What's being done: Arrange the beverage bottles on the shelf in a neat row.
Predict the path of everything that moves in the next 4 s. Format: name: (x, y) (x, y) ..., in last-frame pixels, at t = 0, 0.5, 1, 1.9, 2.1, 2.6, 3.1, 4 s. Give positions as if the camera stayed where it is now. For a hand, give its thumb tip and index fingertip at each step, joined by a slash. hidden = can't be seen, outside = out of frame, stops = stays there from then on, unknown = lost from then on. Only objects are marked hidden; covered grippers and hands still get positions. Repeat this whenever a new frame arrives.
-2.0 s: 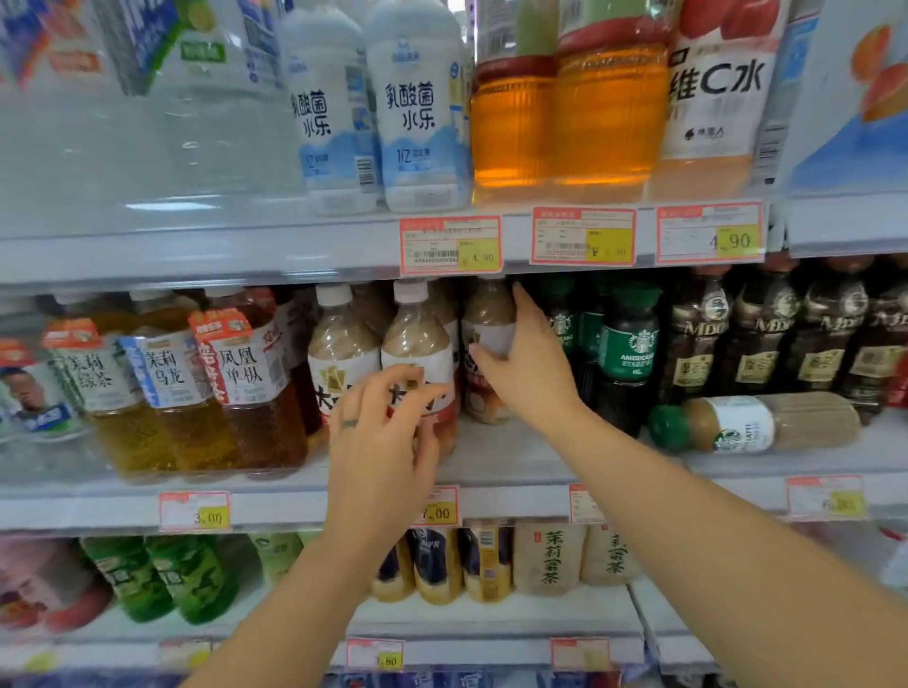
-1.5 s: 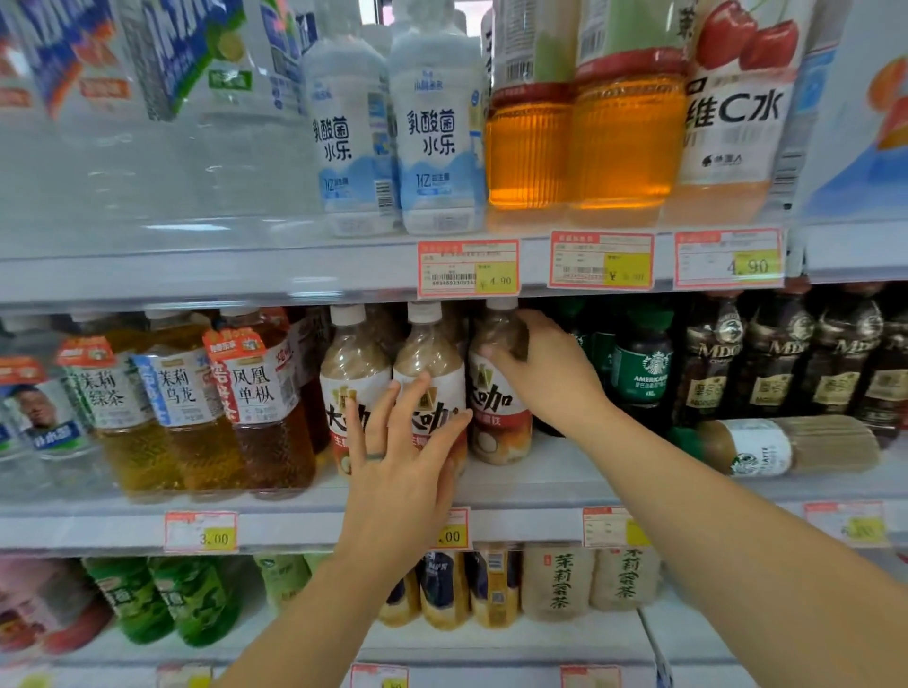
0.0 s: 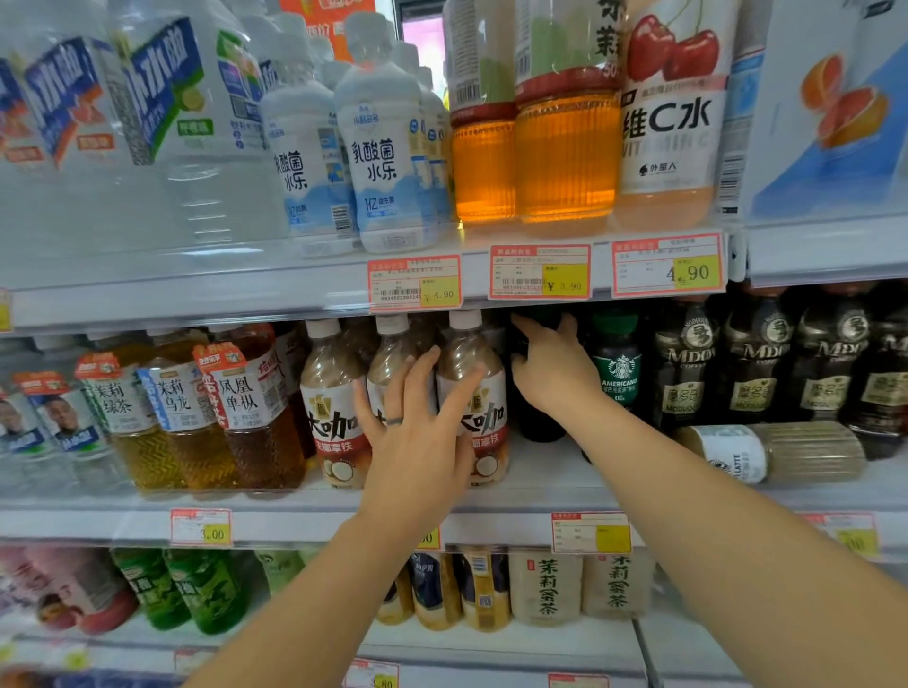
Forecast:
dark Starbucks Americano bottle: (539, 376) (573, 400) (465, 485) (441, 469) (440, 474) (445, 478) (436, 475) (425, 467)
left hand: (460, 435)/(475, 367) (545, 448)/(523, 370) (511, 493)/(476, 435) (481, 480)/(450, 426) (479, 486)/(452, 434) (484, 490)/(454, 436) (475, 486)/(444, 430) (463, 478)/(429, 422)
right hand: (518, 350)/(514, 306) (571, 413)/(551, 368) (536, 398)/(523, 367) (473, 316)/(482, 293) (470, 325)/(478, 298) (485, 342)/(499, 315) (483, 369)/(496, 338) (484, 329)/(490, 303)

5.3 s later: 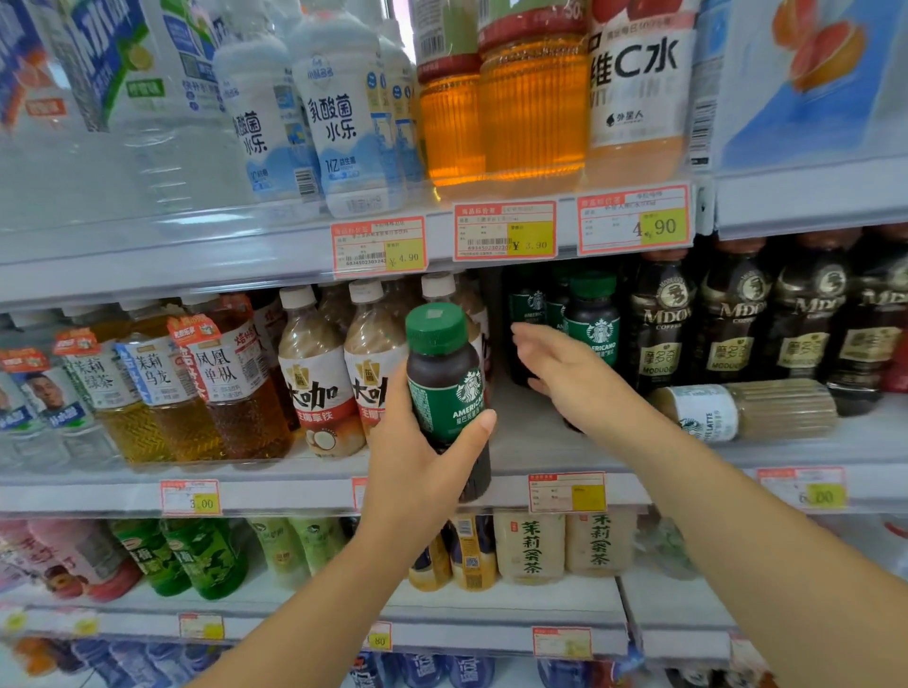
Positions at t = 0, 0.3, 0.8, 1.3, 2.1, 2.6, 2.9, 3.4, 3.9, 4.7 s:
dark Starbucks Americano bottle: (450, 400) (536, 355) (532, 354) (531, 348) (523, 332) (515, 327) (515, 327) (515, 327) hidden hidden
Starbucks caffe latte bottle: (735, 411) (735, 411) (719, 414) (721, 415) (717, 415) (716, 416) (587, 353) (522, 360) (526, 355) (522, 351)
left hand: (493, 415)/(450, 354) (572, 372)/(538, 310) (565, 370)/(494, 313) (571, 407)/(547, 367) (556, 389)/(532, 346) (548, 428)/(568, 376) (551, 417)/(558, 357) (539, 407)/(519, 334) (547, 439)/(559, 388) (551, 422)/(556, 365)
right hand: (519, 342)/(506, 320) (678, 399)/(661, 387) (703, 417)/(688, 391) (697, 420)/(684, 388) (697, 418)/(681, 382) (721, 455)/(703, 385) (576, 382)/(592, 316) (514, 385)/(529, 338) (583, 408)/(579, 362) (592, 415)/(568, 381)

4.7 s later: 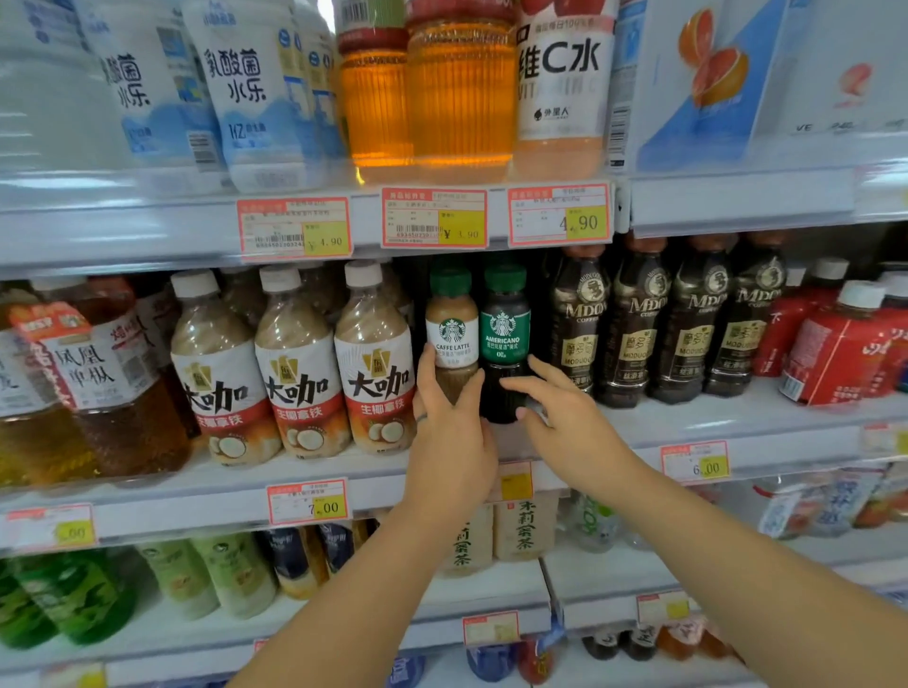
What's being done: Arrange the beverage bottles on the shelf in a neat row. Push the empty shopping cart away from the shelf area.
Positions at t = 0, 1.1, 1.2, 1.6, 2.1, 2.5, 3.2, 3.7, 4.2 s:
left hand: (481, 415)/(485, 357) outside outside outside outside outside outside unknown
right hand: (519, 406)/(496, 374) outside outside outside unknown

